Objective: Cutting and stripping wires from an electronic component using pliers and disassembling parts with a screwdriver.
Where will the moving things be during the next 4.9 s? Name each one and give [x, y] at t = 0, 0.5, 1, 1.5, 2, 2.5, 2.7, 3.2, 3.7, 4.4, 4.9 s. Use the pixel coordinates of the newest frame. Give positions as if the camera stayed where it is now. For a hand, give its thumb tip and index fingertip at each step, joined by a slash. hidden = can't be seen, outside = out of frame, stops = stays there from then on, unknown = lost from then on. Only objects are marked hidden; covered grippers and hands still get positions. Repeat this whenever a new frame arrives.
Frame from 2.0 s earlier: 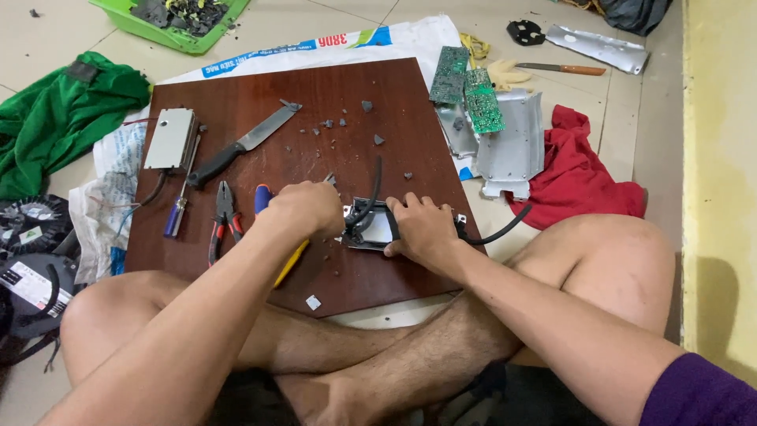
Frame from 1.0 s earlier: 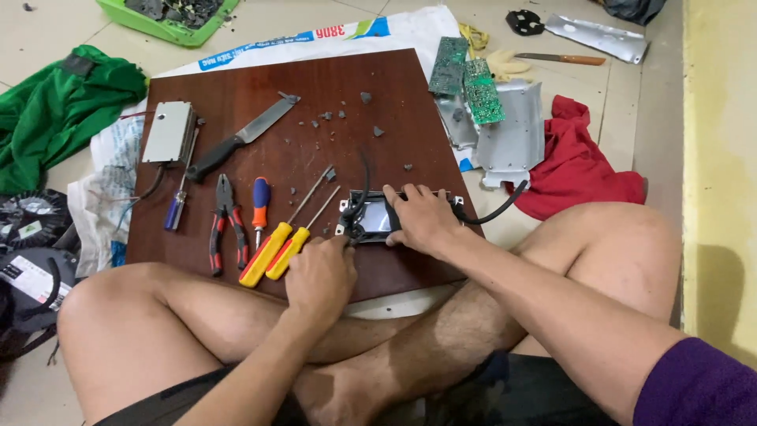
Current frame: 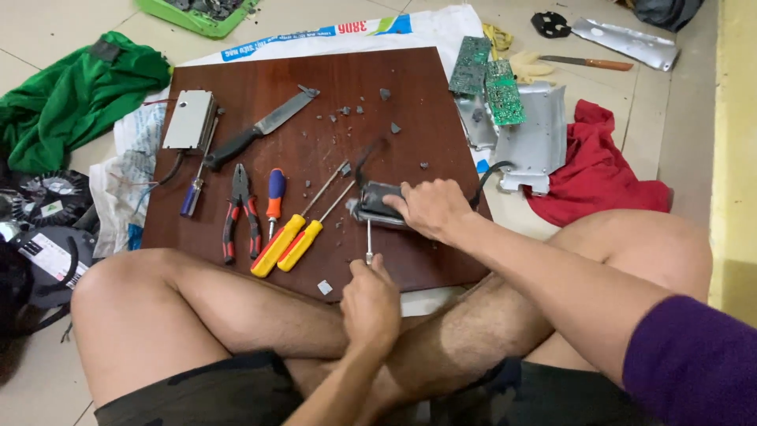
dark grey potted module with cables: [396, 204] [390, 211] [396, 203] [383, 215] [466, 147] [457, 177] [436, 186] [445, 205] stops
black plastic liner: hidden hidden [382, 233] [382, 233] [382, 233] [382, 233] [382, 233] [355, 230] [380, 223] [361, 216] [375, 207]
amber-handled flat screwdriver: [369, 251] [340, 237] [360, 233] [359, 237] [363, 235] [360, 235] [357, 237] [352, 247] hidden hidden [357, 230]
left hand: [378, 260]/[371, 277] [339, 245]/[329, 252] [364, 247]/[348, 252] [366, 243]/[351, 254] [361, 245]/[348, 256] [359, 247]/[345, 257] [355, 247]/[341, 258] [343, 253]/[328, 259] [339, 234]/[337, 248] [352, 253]/[344, 266] [354, 241]/[344, 251]
right hand: [389, 203]/[408, 188] [390, 226]/[408, 193] [391, 207]/[412, 198] [390, 233]/[404, 203] [484, 117]/[479, 135] [453, 185]/[458, 149] [427, 184]/[443, 154] [381, 239]/[382, 245] [379, 232]/[388, 237] [376, 235]/[378, 229] [383, 220]/[395, 227]

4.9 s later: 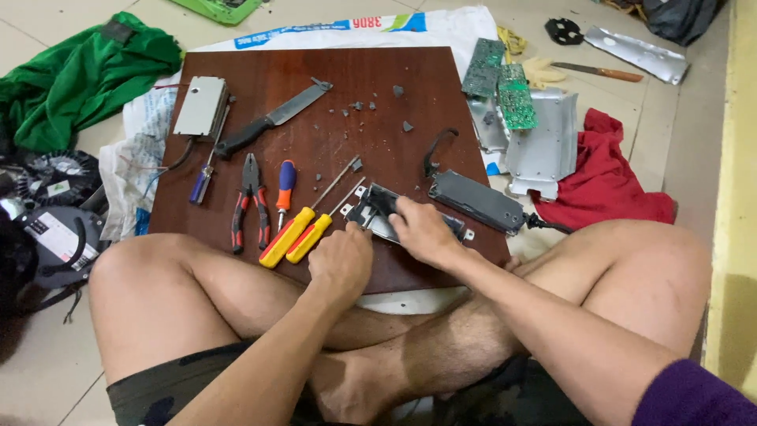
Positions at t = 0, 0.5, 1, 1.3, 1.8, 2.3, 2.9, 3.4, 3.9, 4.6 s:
dark grey potted module with cables: [477, 201] [477, 201] [477, 201] [477, 201] [477, 201] [477, 201] [477, 201] [456, 192] [473, 183] [457, 184]
black plastic liner: [390, 206] [422, 197] [471, 133] [483, 164] [483, 140] [506, 155] [577, 118] [581, 111] stops
amber-handled flat screwdriver: [364, 227] [360, 233] [355, 239] [356, 245] [361, 245] [360, 248] [359, 250] [353, 255] [356, 256] [351, 251]
left hand: [362, 238]/[351, 247] [356, 227]/[348, 239] [354, 246]/[344, 254] [355, 256]/[346, 259] [358, 260]/[347, 263] [358, 261]/[348, 264] [359, 262]/[348, 263] [358, 265]/[345, 263] [360, 268]/[348, 266] [353, 267]/[339, 258]
right hand: [391, 219]/[403, 226] [428, 178]/[438, 193] [471, 170]/[475, 153] [493, 187]/[490, 175] [482, 163]/[481, 158] [499, 174]/[498, 169] [547, 153]/[580, 125] [453, 197]/[471, 176] [470, 200]/[494, 188] [463, 209]/[485, 187]

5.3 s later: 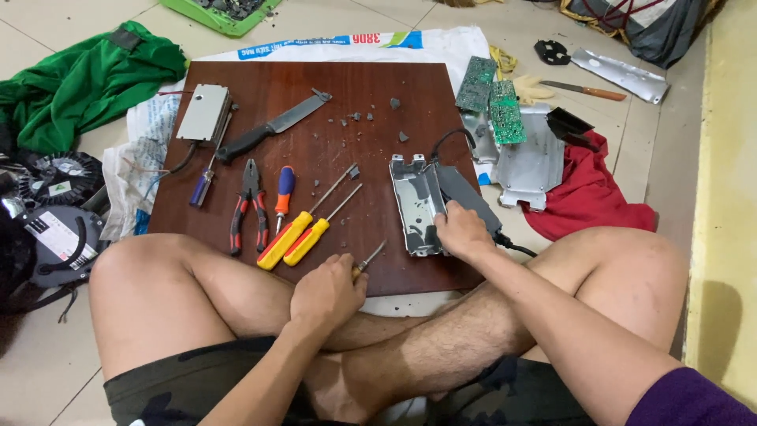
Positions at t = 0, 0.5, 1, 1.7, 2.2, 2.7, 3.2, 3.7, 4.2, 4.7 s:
dark grey potted module with cables: [468, 200] [468, 200] [468, 200] [458, 199] [435, 197] [437, 196] [436, 197] [436, 197] [396, 187] [310, 214]
open metal housing tray: [418, 206] [394, 204] [341, 217] [244, 183] [252, 162] [283, 171] [291, 177] [265, 165] [272, 166] [272, 166]
left hand: [362, 283]/[348, 276] [371, 249]/[359, 265] [342, 238]/[335, 247] [266, 209]/[255, 202] [243, 190]/[235, 184] [265, 192]/[260, 189] [267, 189]/[263, 193] [256, 196]/[233, 189] [347, 202]/[337, 210] [265, 192]/[279, 212]
right hand: [442, 214]/[448, 220] [420, 214]/[427, 214] [399, 220]/[407, 217] [459, 233]/[485, 213] [444, 225]/[464, 201] [444, 228]/[470, 204] [443, 226]/[468, 204] [443, 229]/[467, 205] [410, 223]/[430, 183] [333, 246]/[339, 196]

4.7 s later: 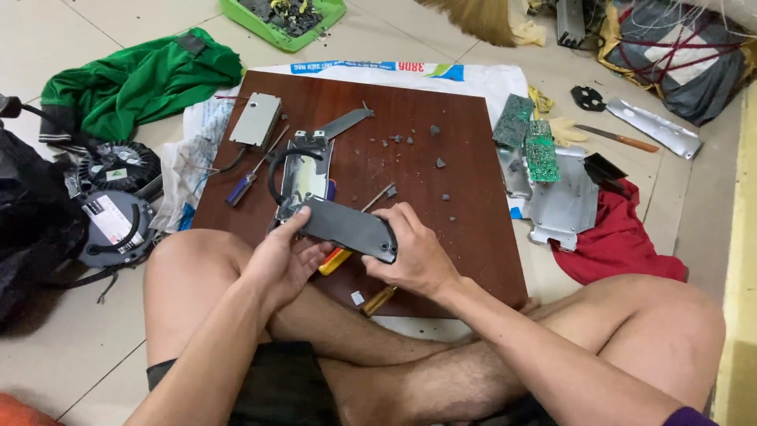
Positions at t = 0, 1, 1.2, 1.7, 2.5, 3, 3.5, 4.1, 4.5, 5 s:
dark grey potted module with cables: [348, 230] [157, 143] [163, 157] stops
open metal housing tray: [305, 175] [305, 175] [305, 175] [305, 175] [305, 175] [305, 175] [305, 175] [296, 174] [284, 163] [284, 163]
small silver driver box with wires: [257, 121] [257, 121] [257, 121] [260, 115] [262, 105] [455, 158] [491, 246] [478, 263] [484, 255] [483, 256]
amber-handled flat screwdriver: [378, 301] [378, 301] [378, 301] [378, 301] [378, 301] [378, 301] [378, 301] [378, 301] [378, 301] [412, 276]
large yellow screwdriver: [320, 249] [320, 249] [320, 249] [320, 249] [320, 249] [320, 249] [345, 232] [319, 222] [297, 235] [297, 235]
small yellow screwdriver: [335, 260] [335, 260] [335, 260] [335, 260] [335, 260] [346, 252] [358, 243] [343, 224] stops
blue and orange screwdriver: [331, 191] [331, 191] [331, 191] [331, 191] [331, 191] [331, 191] [331, 191] [318, 194] [310, 192] [310, 192]
left hand: [305, 204]/[313, 224] [147, 166]/[161, 161] [134, 163]/[157, 158] [260, 160]/[238, 163] [253, 101]/[246, 120] [454, 202]/[434, 205] [351, 260]/[335, 236] [335, 240]/[309, 222] [384, 283]/[378, 269] [409, 274]/[396, 258]
right hand: [364, 263]/[374, 215] [431, 258]/[440, 246] [432, 263]/[440, 250] [433, 259]/[439, 247] [437, 259]/[442, 254] [516, 162]/[449, 208] [492, 217]/[516, 228] [532, 218]/[538, 227] [484, 242]/[514, 229] [475, 247]/[518, 234]

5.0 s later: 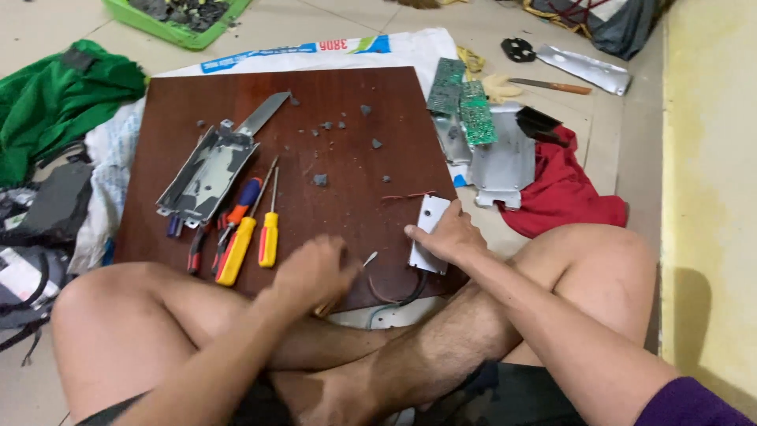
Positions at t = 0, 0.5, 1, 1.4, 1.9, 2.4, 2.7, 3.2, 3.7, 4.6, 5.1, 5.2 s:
small silver driver box with wires: [432, 233] [363, 235] [381, 240] [366, 229] [350, 239] [354, 241] [354, 239] [352, 232] [351, 234] [350, 236] [350, 245] [347, 242]
amber-handled flat screwdriver: [355, 272] [312, 258] [317, 252] [315, 249] [316, 240] [320, 240] [322, 234] [324, 232] [325, 230] [323, 234] [311, 245] [311, 250]
left hand: [354, 270]/[340, 254] [300, 270]/[306, 270] [312, 263]/[318, 258] [320, 259]/[320, 247] [307, 251]/[321, 242] [309, 248]/[319, 242] [310, 242]/[321, 237] [331, 241]/[337, 236] [319, 240]/[326, 232] [320, 245]/[328, 230] [305, 257]/[311, 244] [305, 261]/[312, 247]
right hand: [415, 229]/[458, 206] [363, 266]/[371, 219] [383, 242]/[383, 229] [355, 248]/[378, 238] [350, 264]/[357, 223] [353, 273]/[357, 221] [353, 271]/[358, 222] [345, 257]/[361, 216] [349, 263]/[359, 216] [350, 266]/[357, 220] [348, 268]/[355, 242] [357, 265]/[358, 243]

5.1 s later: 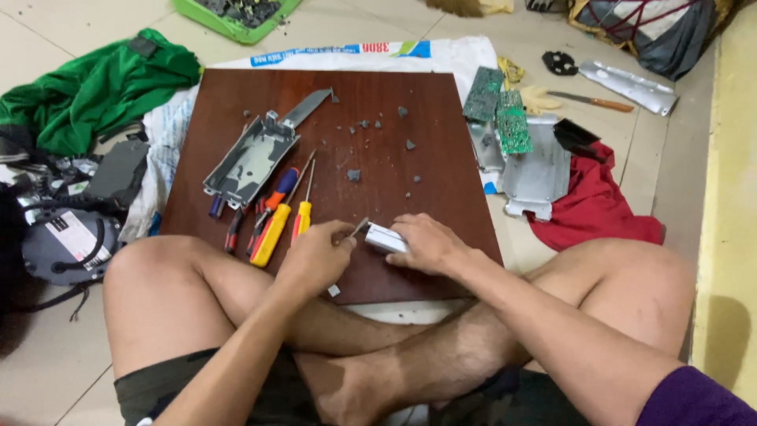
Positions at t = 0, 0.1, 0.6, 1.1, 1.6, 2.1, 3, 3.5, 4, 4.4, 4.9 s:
small silver driver box with wires: [386, 239] [383, 237] [384, 231] [386, 230] [386, 232] [386, 228] [388, 226] [387, 221] [388, 226] [388, 228] [385, 222]
amber-handled flat screwdriver: [355, 232] [354, 236] [360, 234] [362, 233] [366, 228] [367, 225] [369, 220] [373, 222] [378, 224] [375, 221] hidden
left hand: [349, 243]/[354, 232] [348, 247]/[354, 235] [345, 243]/[356, 236] [350, 242]/[359, 237] [352, 230]/[363, 232] [372, 232]/[370, 233] [360, 221]/[362, 219] [376, 238]/[380, 229] [367, 230]/[374, 233] [365, 221]/[370, 221] [381, 253]/[383, 237]
right hand: [385, 259]/[393, 236] [393, 258]/[395, 238] [379, 246]/[393, 231] [380, 247]/[390, 236] [378, 247]/[389, 233] [382, 244]/[396, 228] [387, 243]/[400, 231] [385, 238]/[399, 227] [384, 239]/[400, 232] [385, 243]/[401, 232] [380, 238]/[399, 227]

